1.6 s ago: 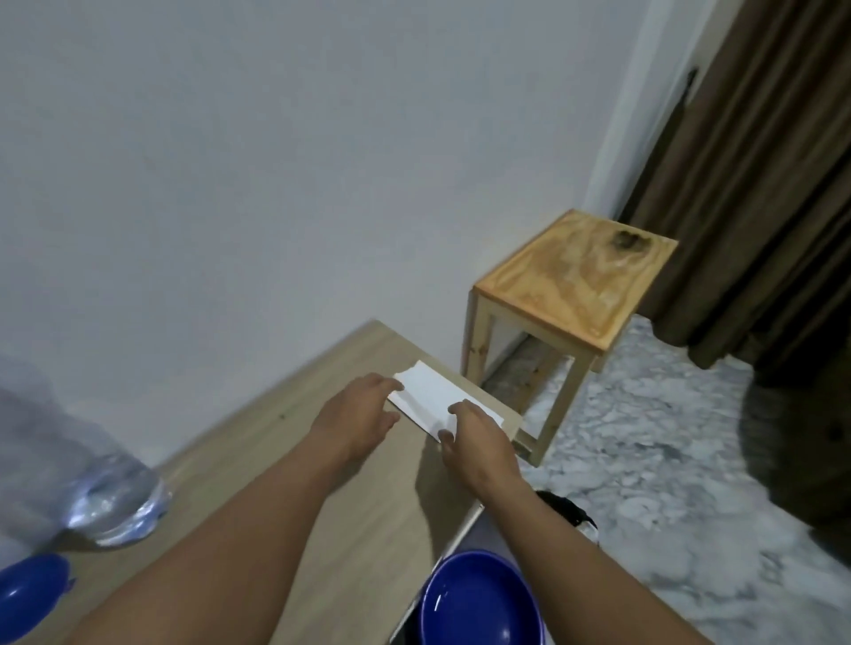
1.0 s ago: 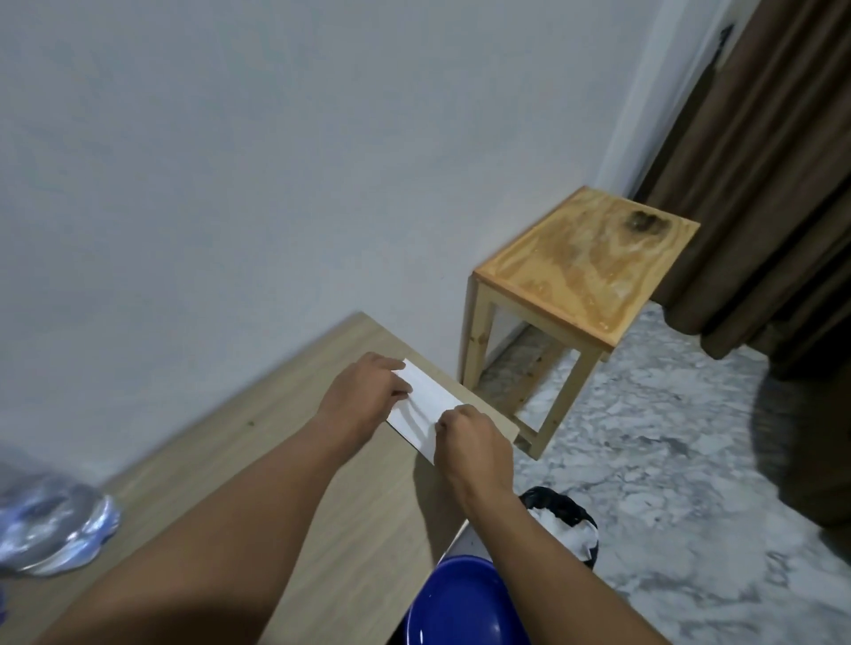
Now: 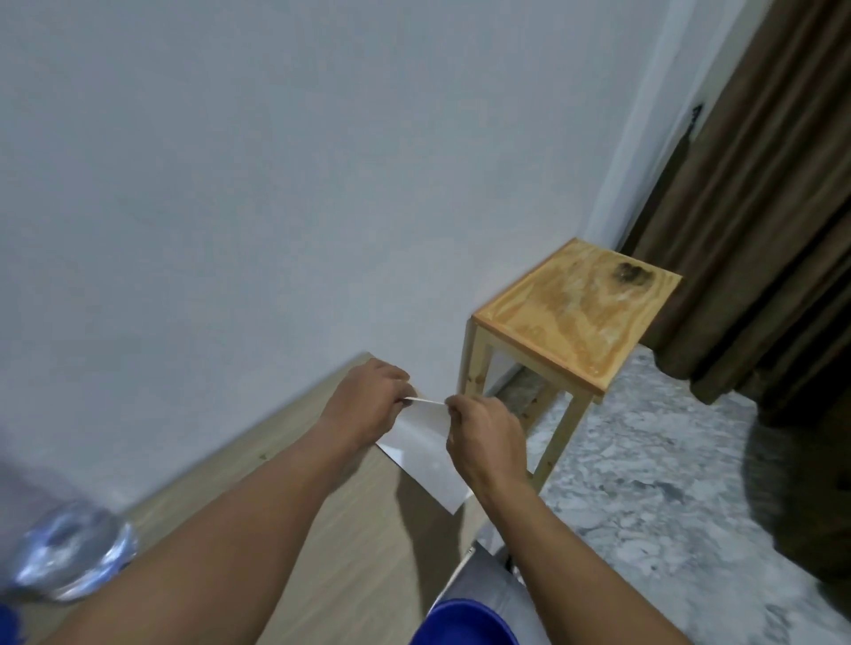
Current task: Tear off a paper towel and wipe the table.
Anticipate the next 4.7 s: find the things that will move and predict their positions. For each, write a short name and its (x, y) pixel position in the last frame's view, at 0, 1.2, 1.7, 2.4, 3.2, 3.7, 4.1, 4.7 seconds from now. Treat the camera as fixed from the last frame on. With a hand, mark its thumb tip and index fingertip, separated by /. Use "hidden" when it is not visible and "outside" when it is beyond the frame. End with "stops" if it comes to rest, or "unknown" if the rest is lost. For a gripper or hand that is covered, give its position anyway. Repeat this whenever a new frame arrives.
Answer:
white paper towel sheet: (425, 418) (397, 339) (8, 642) outside outside outside outside outside
left hand: (410, 396)/(419, 391) (353, 309)/(360, 312) outside outside outside outside outside outside
right hand: (463, 413)/(449, 411) (451, 320)/(439, 323) (142, 520)/(123, 537) outside outside outside outside outside

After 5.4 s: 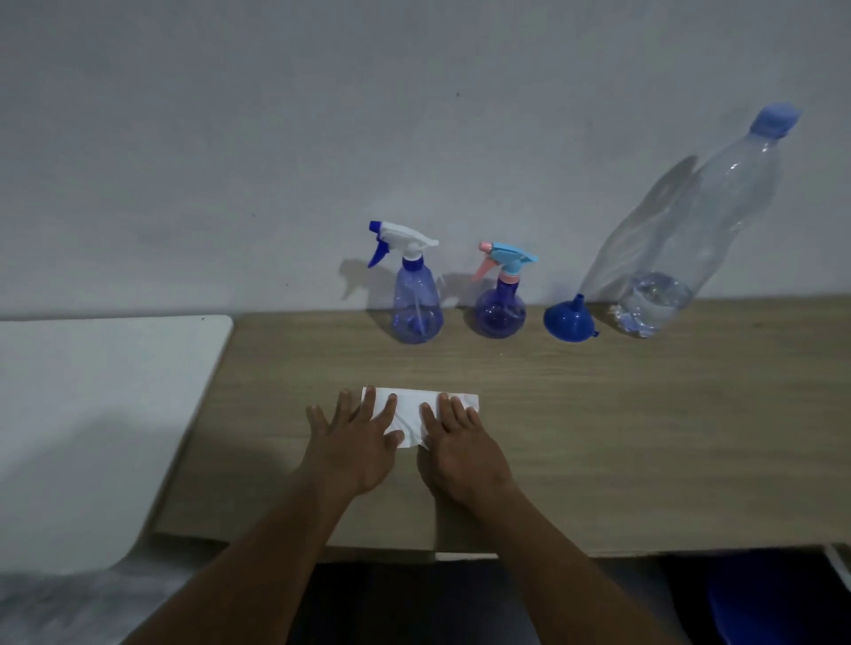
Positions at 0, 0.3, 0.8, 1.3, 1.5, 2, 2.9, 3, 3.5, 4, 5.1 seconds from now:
white paper towel sheet: (415, 418) (437, 439) (611, 455) (723, 463) (664, 473) (439, 464) (651, 499) (685, 496) (765, 502) outside outside
left hand: (399, 428)/(393, 390) (421, 455)/(414, 409) (598, 471)/(583, 424) (709, 479)/(685, 430) (655, 492)/(633, 441) (423, 483)/(413, 433) (646, 523)/(615, 462) (689, 525)/(651, 459) (719, 489)/(718, 487) (818, 482)/(814, 482) outside
right hand: (429, 438)/(429, 395) (454, 456)/(456, 417) (637, 485)/(629, 450) (762, 483)/(738, 444) (694, 499)/(690, 453) (457, 483)/(463, 441) (695, 525)/(679, 468) (728, 525)/(712, 468) (814, 528)/(793, 516) outside outside

